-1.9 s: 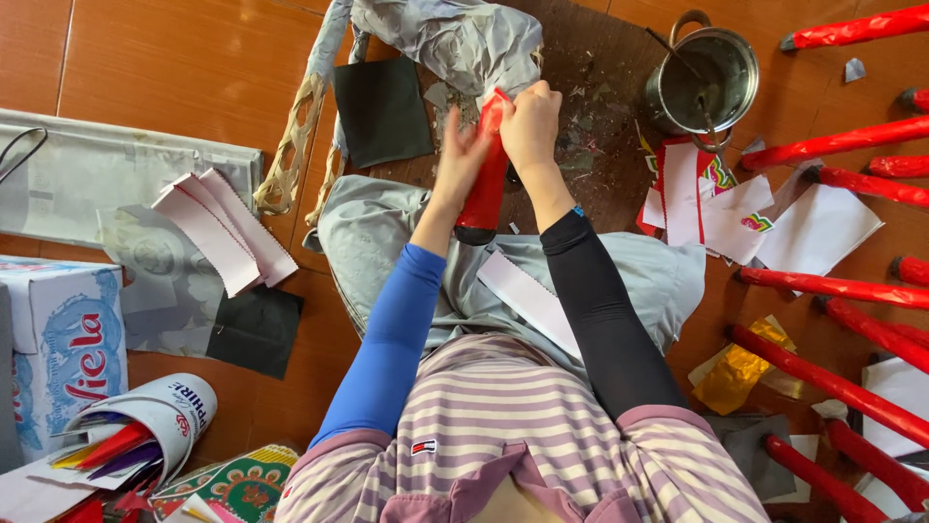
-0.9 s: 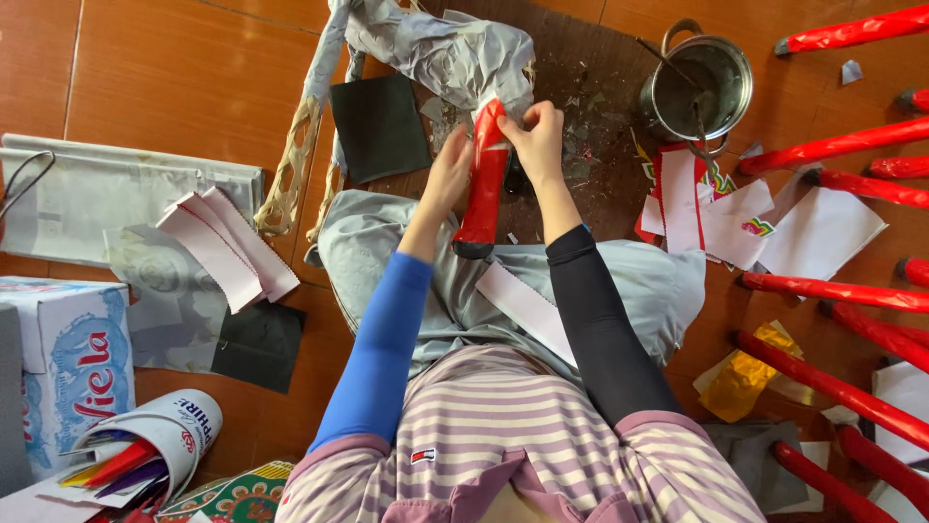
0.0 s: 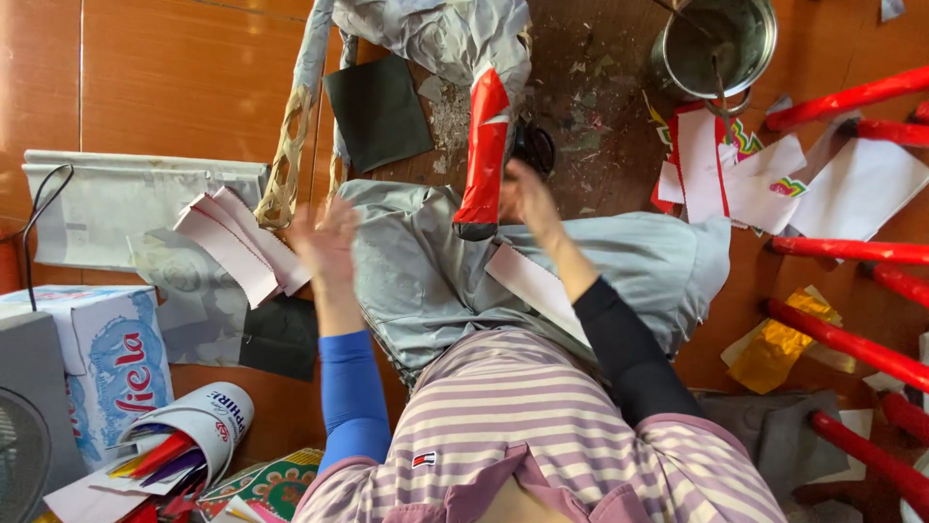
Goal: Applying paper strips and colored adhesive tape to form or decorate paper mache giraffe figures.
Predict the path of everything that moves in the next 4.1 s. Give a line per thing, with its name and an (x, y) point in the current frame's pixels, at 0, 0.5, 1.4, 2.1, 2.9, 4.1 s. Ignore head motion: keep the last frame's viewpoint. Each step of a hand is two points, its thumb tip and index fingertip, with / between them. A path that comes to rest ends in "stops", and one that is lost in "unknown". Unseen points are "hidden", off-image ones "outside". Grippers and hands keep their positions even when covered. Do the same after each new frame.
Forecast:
paper mache giraffe figure: (433, 32) (486, 64) (589, 51) stops
stack of black paper squares: (377, 113) (377, 113) (387, 90) (415, 176) (453, 203) (326, 167)
left hand: (301, 207)/(315, 201) (360, 123)/(366, 98) (385, 137)/(341, 130) (418, 217)/(417, 214) (420, 222)/(424, 222) (419, 189)/(446, 192)
right hand: (522, 169)/(517, 151) (609, 113)/(598, 95) (499, 263)/(498, 268) (482, 176)/(464, 191) (492, 205)/(497, 208) (500, 180)/(496, 163)

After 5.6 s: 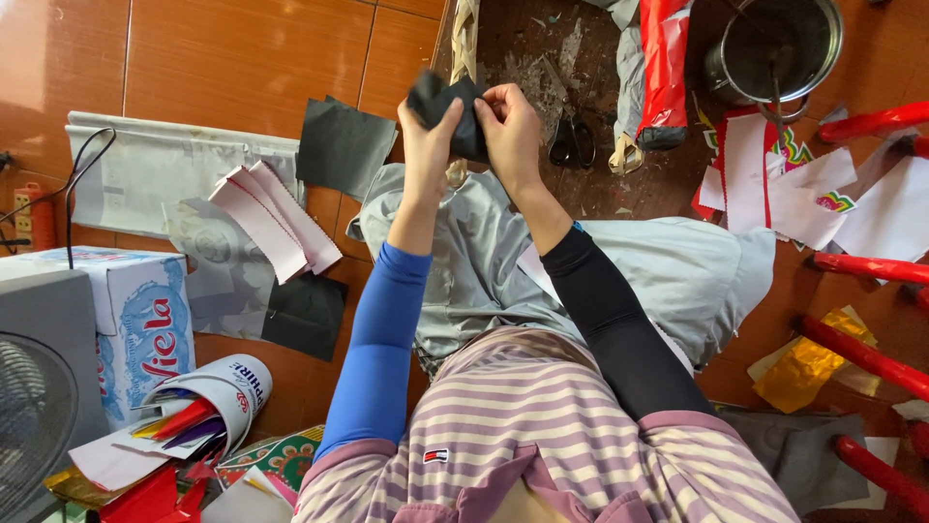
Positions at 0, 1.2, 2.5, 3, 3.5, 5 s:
paper mache giraffe figure: (639, 36) (644, 57) (645, 103) outside outside outside
black paper square: (450, 116) (471, 151) (456, 155) (456, 157) (463, 154) (471, 151)
red paper strip with white back: (537, 269) (537, 269) (570, 297) (710, 251) (803, 177) (546, 161)
left hand: (457, 102)/(428, 91) (488, 121)/(479, 104) (472, 123)/(469, 118) (470, 123)/(480, 131) (470, 115)/(480, 109) (440, 109)/(450, 118)
right hand: (478, 100)/(485, 99) (490, 143)/(491, 141) (572, 278)/(584, 279) (728, 174)/(725, 172) (765, 27)/(783, 13) (508, 146)/(497, 158)

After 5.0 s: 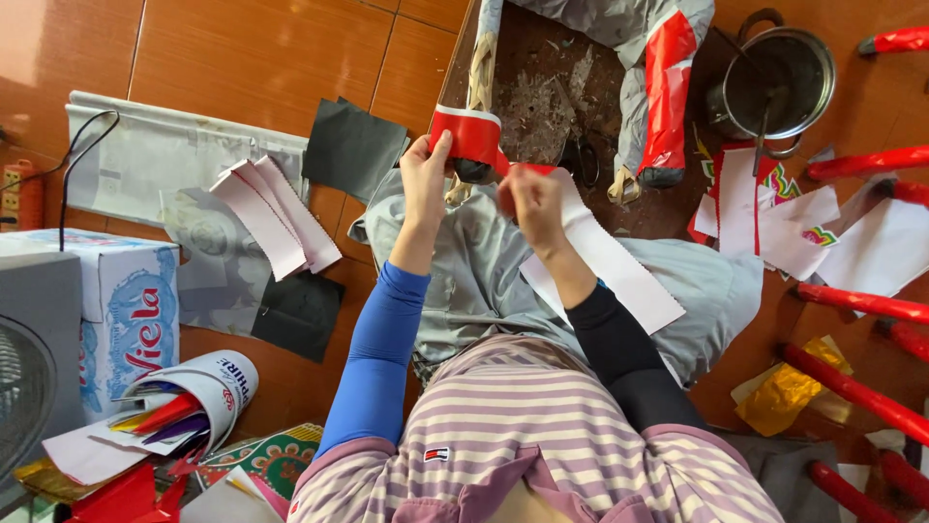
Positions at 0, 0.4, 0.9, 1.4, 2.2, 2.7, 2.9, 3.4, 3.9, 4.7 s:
black paper square: (472, 170) (472, 170) (472, 170) (475, 176) (479, 186) (470, 185) (472, 182) (464, 180) (456, 177) (455, 193)
red paper strip with white back: (544, 189) (564, 180) (569, 184) (558, 176) (540, 176) (365, 28) (369, 60) (541, 75) (519, 106) (430, 92)
left hand: (444, 130)/(453, 140) (439, 140)/(448, 148) (451, 149)/(454, 133) (490, 158)/(470, 142) (468, 153)/(426, 110) (395, 66)/(354, 21) (366, 65)/(312, 28) (513, 114)/(516, 82) (480, 135)/(456, 113) (418, 85)/(353, 48)
right hand: (508, 171)/(496, 182) (518, 152)/(513, 150) (515, 151)/(505, 146) (512, 168)/(498, 180) (472, 123)/(468, 121) (462, 117)/(470, 111) (462, 118)/(483, 102) (497, 121)/(487, 113) (490, 137)/(483, 149) (457, 116)/(459, 95)

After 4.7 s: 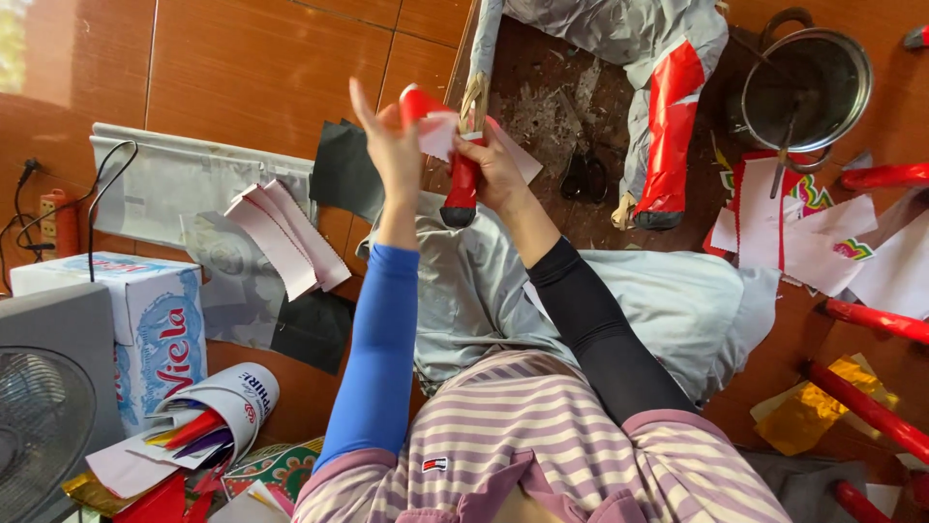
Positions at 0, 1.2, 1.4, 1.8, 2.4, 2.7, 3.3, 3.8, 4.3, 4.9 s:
paper mache giraffe figure: (602, 26) (584, 35) (593, 41) (605, 29) (603, 22) (593, 13) (592, 19) (609, 15) (602, 14) (614, 9)
black paper square: (457, 215) (440, 223) (448, 232) (451, 239) (439, 232) (434, 230) (445, 251) (434, 241) (437, 246) (440, 248)
red paper strip with white back: (428, 119) (526, 126) (533, 123) (455, 118) (512, 96) (486, 106) (442, 103) (494, 48) (472, 82) (488, 8)
left hand: (418, 111)/(353, 79) (471, 150)/(440, 112) (477, 158)/(451, 114) (469, 157)/(421, 96) (465, 91)/(441, 39) (472, 114)/(456, 98) (472, 155)/(428, 75) (490, 44)/outside (471, 103)/(454, 63) (493, 24)/outside
right hand: (457, 140)/(460, 117) (489, 148)/(479, 156) (470, 116)/(458, 137) (461, 114)/(454, 115) (485, 107)/(480, 105) (492, 122)/(484, 134) (463, 78)/(446, 84) (494, 72)/(485, 85) (482, 60)/(471, 81) (467, 50)/(484, 27)

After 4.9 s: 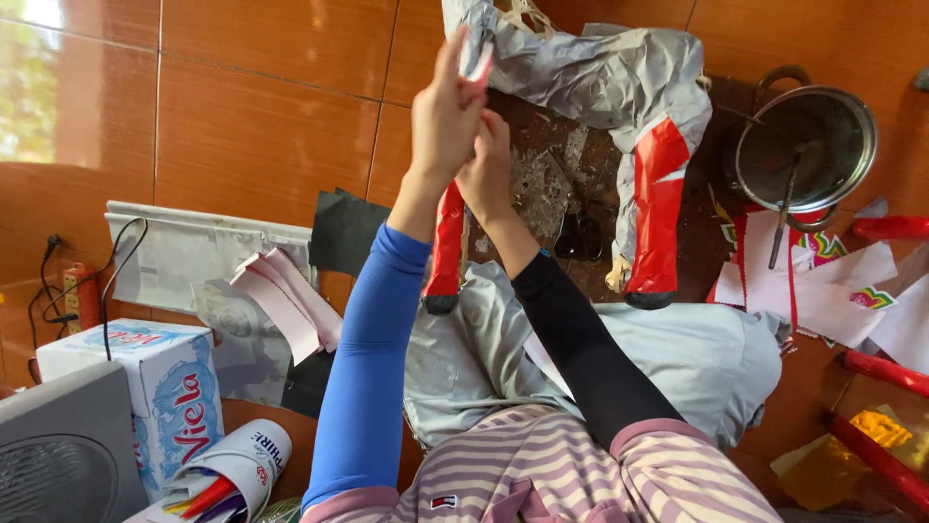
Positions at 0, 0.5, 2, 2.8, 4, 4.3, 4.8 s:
paper mache giraffe figure: (588, 76) (578, 69) (559, 72) (535, 79) (526, 89) (522, 93) (559, 74)
black paper square: (440, 302) (438, 296) (429, 279) (437, 282) (437, 279) (442, 254) (450, 208)
red paper strip with white back: (472, 84) (474, 116) (437, 179) (441, 173) (444, 256) (438, 242) (463, 128)
left hand: (477, 98)/(453, 25) (477, 117)/(462, 107) (438, 98)/(433, 111) (394, 73)/(444, 80) (445, 113)/(422, 75) (453, 111)/(449, 61) (442, 209)/(439, 202)
right hand: (455, 121)/(470, 98) (507, 119)/(512, 114) (757, 250)/(766, 228) (626, 201)/(616, 178) (755, 237)/(758, 216) (691, 204)/(709, 175) (431, 187)/(458, 148)

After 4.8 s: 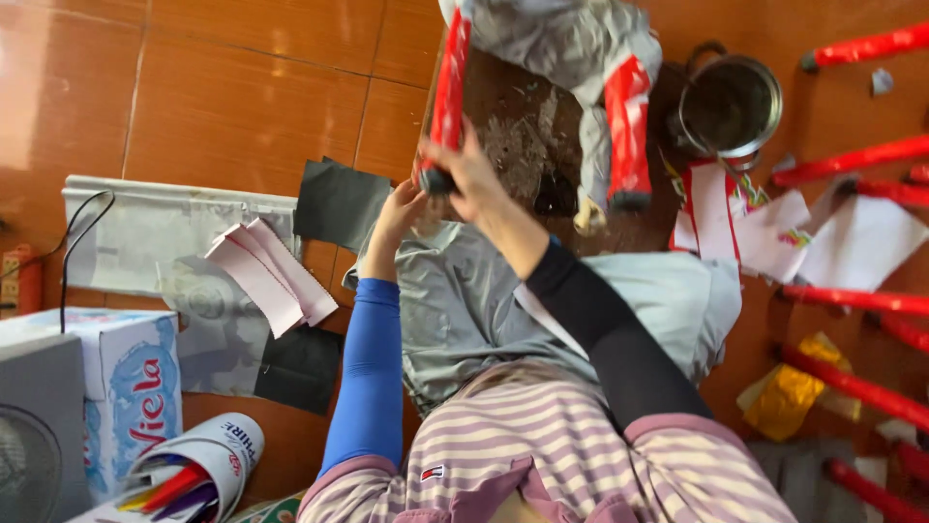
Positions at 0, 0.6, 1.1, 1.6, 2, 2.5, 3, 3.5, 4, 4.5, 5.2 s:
paper mache giraffe figure: (544, 36) (511, 67) (450, 80) (435, 88) stops
black paper square: (437, 180) (601, 209) (499, 245) (501, 255) (501, 255) (501, 255) (501, 255) hidden hidden hidden hidden
black paper square: hidden hidden hidden hidden (348, 221) (288, 230) (442, 296) (473, 309) (484, 265) (479, 233) (493, 222)
red paper strip with white back: (449, 102) (597, 124) (507, 214) (513, 187) (513, 187) (513, 187) (513, 187) (513, 187) (513, 187) (513, 187) hidden
left hand: (426, 186)/(422, 182) (429, 137)/(445, 103) (520, 146)/(514, 125) (325, 248)/(307, 245) (321, 241)/(309, 242) (292, 253)/(287, 248) (411, 287)/(416, 283) (444, 298)/(437, 273) (446, 263)/(461, 260) (458, 228)/(490, 228) (503, 225)/(498, 216)
right hand: (427, 141)/(448, 111) (630, 176)/(598, 149) (594, 256)/(583, 246) (547, 288)/(545, 291) (474, 390)/(442, 372) (473, 376)/(448, 361) (484, 277)/(448, 277) (498, 291)/(473, 300) (524, 274)/(519, 245) (523, 275)/(528, 253) (519, 211)/(530, 215)

